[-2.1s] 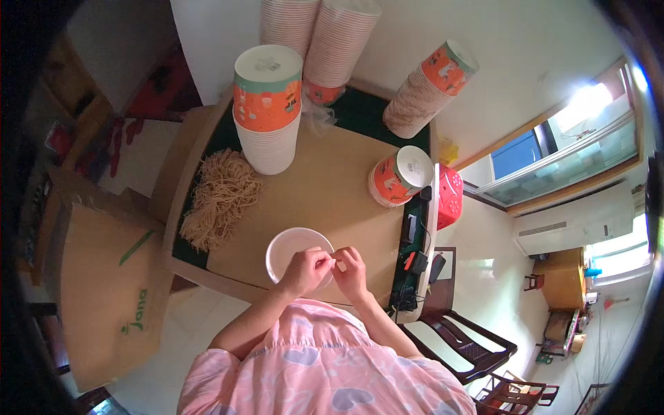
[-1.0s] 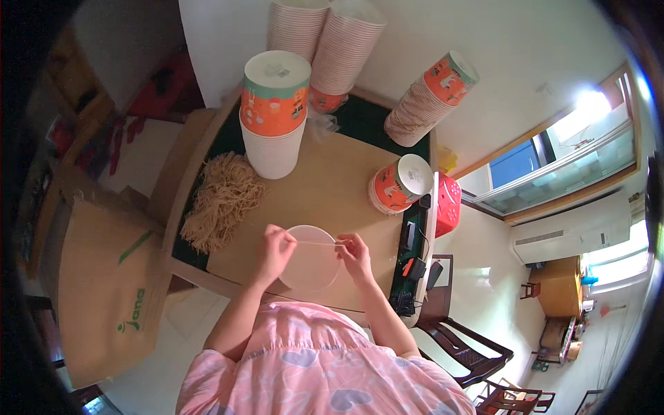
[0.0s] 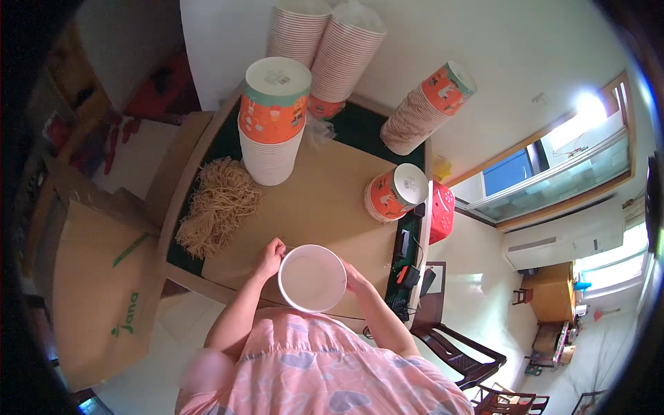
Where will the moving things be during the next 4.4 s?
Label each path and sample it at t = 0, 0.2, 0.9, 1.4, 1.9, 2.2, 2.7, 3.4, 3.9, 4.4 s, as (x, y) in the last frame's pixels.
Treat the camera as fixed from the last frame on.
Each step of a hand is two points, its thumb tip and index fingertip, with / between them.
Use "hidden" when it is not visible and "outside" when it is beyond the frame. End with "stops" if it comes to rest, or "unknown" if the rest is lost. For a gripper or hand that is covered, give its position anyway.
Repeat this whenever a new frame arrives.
orange printed paper bucket: (312, 278) (329, 273) (426, 182) (410, 190) (398, 187) stops
orange printed paper bucket: (275, 101) (275, 101) (275, 101) (275, 101) (275, 101) (275, 101) (272, 102) (275, 90) (278, 78) (281, 76)
left hand: (281, 248)/(281, 251) (302, 243)/(301, 245) (401, 160)/(398, 159) (384, 168)/(382, 167) (316, 218)/(316, 214) (273, 184)/(272, 183) (244, 135)/(241, 137) (246, 123)/(248, 129) (241, 113)/(244, 116) (244, 113)/(246, 116)
right hand: (332, 258)/(323, 259) (357, 246)/(350, 243) (429, 196)/(432, 187) (404, 207)/(408, 195) (403, 207)/(402, 199) (371, 171)/(370, 163) (298, 138)/(296, 141) (302, 127)/(299, 131) (302, 120)/(299, 122) (305, 117)/(301, 119)

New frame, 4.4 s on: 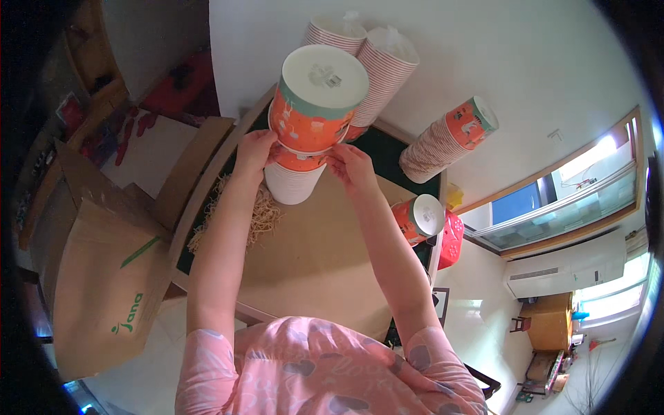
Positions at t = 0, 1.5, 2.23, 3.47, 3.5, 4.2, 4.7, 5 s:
orange printed paper bucket: (316, 100) (321, 275) (298, 277) stops
orange printed paper bucket: hidden (332, 271) (376, 275) (368, 279) stops
piece of tan twine: hidden hidden hidden hidden hidden hidden (222, 174) (174, 135)
left hand: (275, 134)/(277, 137) (299, 295)/(296, 299) outside (209, 235)/(207, 237) (212, 227)/(211, 230) (227, 200)/(225, 199) (207, 166)/(207, 167) (188, 162)/(188, 163)
right hand: (337, 145)/(333, 146) (323, 310)/(326, 307) (362, 300)/(365, 301) (350, 307)/(350, 301) (349, 308)/(349, 302) (328, 301)/(327, 288) (336, 316)/(335, 308) (323, 316)/(320, 309)

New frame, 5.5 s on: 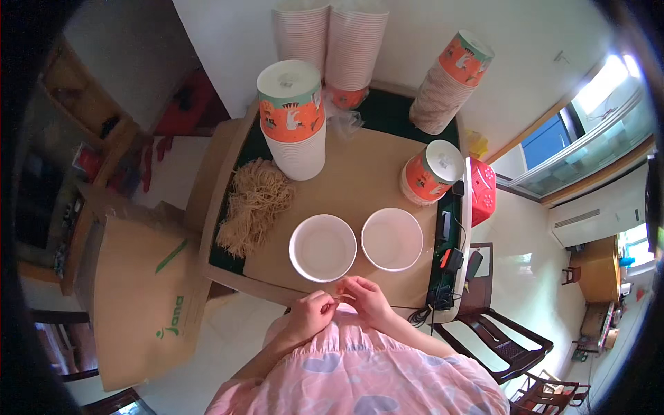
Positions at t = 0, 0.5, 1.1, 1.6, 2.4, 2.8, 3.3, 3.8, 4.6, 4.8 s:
orange printed paper bucket: (323, 248) (320, 248) (312, 250) (302, 239) (296, 234) (297, 243) (311, 252) (316, 256) stops
piece of tan twine: (338, 297) (355, 272) (331, 251) (318, 253) (320, 254) (326, 256) (342, 258) stops
left hand: (334, 305)/(331, 305) (310, 280)/(313, 277) (308, 256)/(307, 251) (311, 256)/(311, 241) (314, 254)/(316, 239) (324, 259)/(327, 247) (338, 256)/(338, 255) (336, 261)/(338, 262) (339, 250)/(343, 255) (343, 251)/(347, 257)
right hand: (350, 280)/(341, 284) (359, 279)/(355, 286) (337, 253)/(331, 254) (329, 252)/(327, 252) (327, 253)/(328, 252) (329, 258)/(331, 255) (348, 256)/(348, 257) (347, 268)/(340, 264) (346, 263)/(347, 259) (346, 264)/(347, 258)

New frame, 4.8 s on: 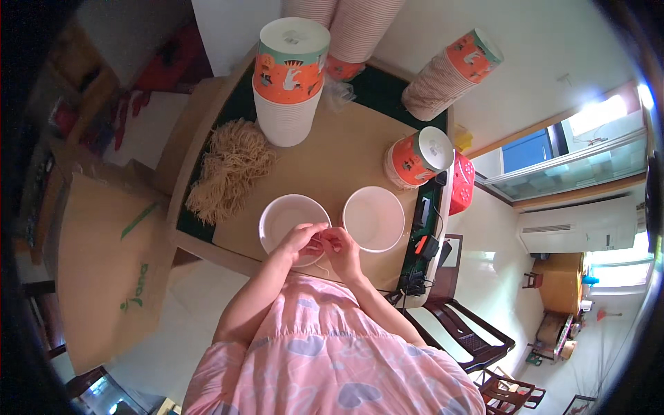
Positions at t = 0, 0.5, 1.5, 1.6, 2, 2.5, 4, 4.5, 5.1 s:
orange printed paper bucket: (295, 229) (293, 229) (286, 237) (287, 238) (289, 241) (299, 231) (297, 237) (297, 244) (296, 250)
piece of tan twine: (321, 238) (329, 238) (316, 243) (315, 242) (316, 243) (325, 243) (322, 254) (325, 258) (330, 255)
left hand: (322, 226)/(325, 232) (318, 224)/(319, 228) (309, 238)/(310, 246) (311, 239)/(312, 247) (311, 231)/(317, 238) (321, 238)/(323, 244) (326, 246)/(323, 251) (326, 250)/(325, 256) (326, 254)/(327, 254)
right hand: (324, 240)/(326, 233) (334, 242)/(335, 239) (318, 246)/(318, 242) (318, 245)/(319, 240) (319, 249)/(320, 245) (327, 249)/(328, 244) (327, 257)/(330, 254) (327, 265)/(328, 262) (336, 252)/(338, 252)

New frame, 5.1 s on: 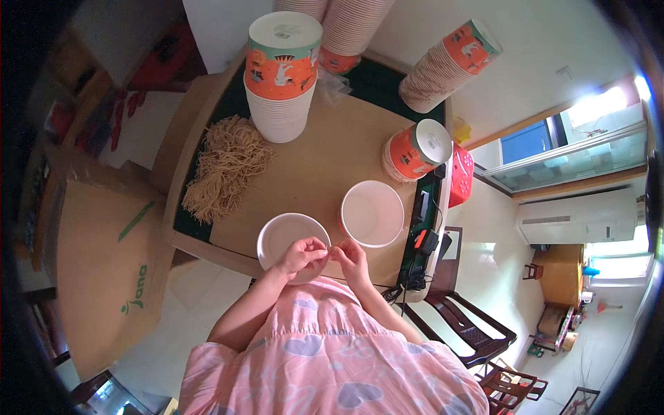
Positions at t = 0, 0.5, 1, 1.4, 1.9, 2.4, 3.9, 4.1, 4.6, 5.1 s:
right hand: (335, 249)/(336, 249) (332, 248)/(337, 245) (329, 255)/(332, 237) (328, 254)/(333, 235) (328, 252)/(336, 231) (329, 250)/(336, 230) (327, 253)/(329, 247) stops

